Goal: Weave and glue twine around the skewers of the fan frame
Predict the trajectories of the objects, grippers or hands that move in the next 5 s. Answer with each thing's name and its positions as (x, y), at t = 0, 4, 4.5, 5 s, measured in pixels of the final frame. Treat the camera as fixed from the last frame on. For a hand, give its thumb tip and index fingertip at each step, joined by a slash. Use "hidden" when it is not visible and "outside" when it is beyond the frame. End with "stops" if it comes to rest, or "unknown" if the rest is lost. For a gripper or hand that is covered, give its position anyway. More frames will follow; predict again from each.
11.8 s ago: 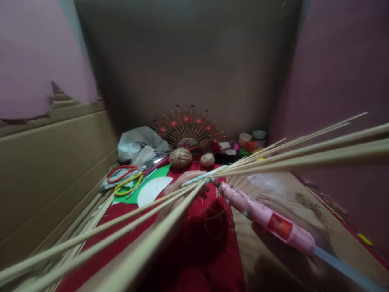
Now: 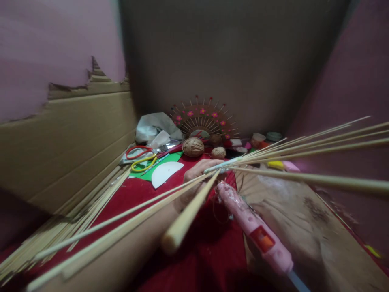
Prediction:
skewer fan frame with semicircular base: (222, 166) (206, 143) (225, 146) (254, 157)
pink hot glue gun: hidden (308, 206) (338, 233) (338, 233)
strand of twine: (221, 211) (214, 192) (219, 187) (228, 198)
left hand: (222, 175)/(225, 166) (203, 150)/(202, 151) (210, 152)/(208, 156) (238, 175)/(242, 190)

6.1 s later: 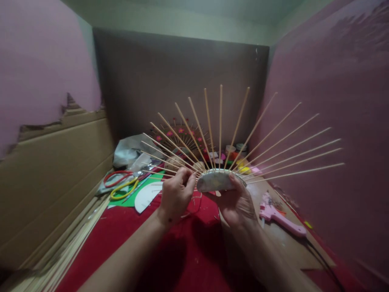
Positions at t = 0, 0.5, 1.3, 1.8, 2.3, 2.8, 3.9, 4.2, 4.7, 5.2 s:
skewer fan frame with semicircular base: (220, 180) (219, 183) (227, 181) (230, 176) (223, 173) (223, 174) (225, 165) (230, 167) (236, 171) (234, 176)
strand of twine: (196, 199) (198, 208) (200, 205) (200, 224) (195, 198) (195, 199) (201, 194) (210, 198) (214, 199) (222, 205)
short wooden stick: hidden hidden hidden hidden hidden hidden hidden hidden (180, 206) (193, 186)
left hand: (195, 175)/(194, 180) (200, 183)/(198, 189) (199, 192)/(202, 194) (201, 197)/(210, 188) (192, 187)/(196, 180) (194, 193)/(199, 182) (196, 193)/(200, 184) (194, 191)/(197, 192) (176, 209)/(177, 213) (206, 172)/(212, 174)
right hand: (231, 175)/(230, 175) (234, 176)/(237, 176) (243, 172)/(242, 170) (244, 165)/(239, 164) (224, 171)/(222, 168) (225, 172)/(222, 167) (224, 166)/(225, 161) (228, 169)/(229, 161) (236, 173)/(237, 167) (232, 177)/(231, 170)

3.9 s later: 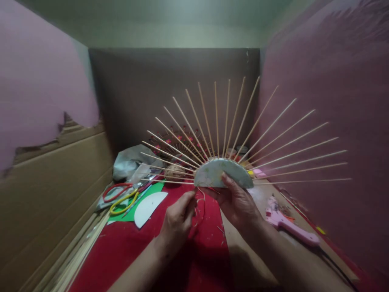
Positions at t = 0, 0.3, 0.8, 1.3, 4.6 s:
skewer fan frame with semicircular base: (222, 173) (228, 174) (236, 177) (233, 183) (234, 189)
strand of twine: (200, 204) (209, 210) (215, 209) (223, 216) (225, 217)
short wooden stick: hidden hidden (181, 216) (193, 197) (207, 167)
left hand: (195, 203)/(199, 194) (194, 201)/(197, 201) (177, 221)/(178, 225) (201, 184)/(207, 185) (213, 167)/(208, 166)
right hand: (222, 173)/(223, 167) (225, 177)/(227, 167) (235, 179)/(236, 173) (231, 185)/(230, 177) (226, 190)/(220, 182)

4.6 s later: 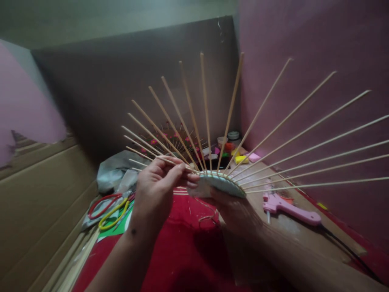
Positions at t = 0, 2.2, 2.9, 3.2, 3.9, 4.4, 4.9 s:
left hand: (186, 163)/(181, 163) (197, 170)/(200, 170) (192, 167)/(195, 169) stops
right hand: (208, 187)/(201, 178) (211, 186)/(203, 175) (214, 186)/(207, 176) (214, 186)/(206, 176) (213, 186)/(206, 176) (217, 182)/(210, 172) (216, 184)/(207, 173)

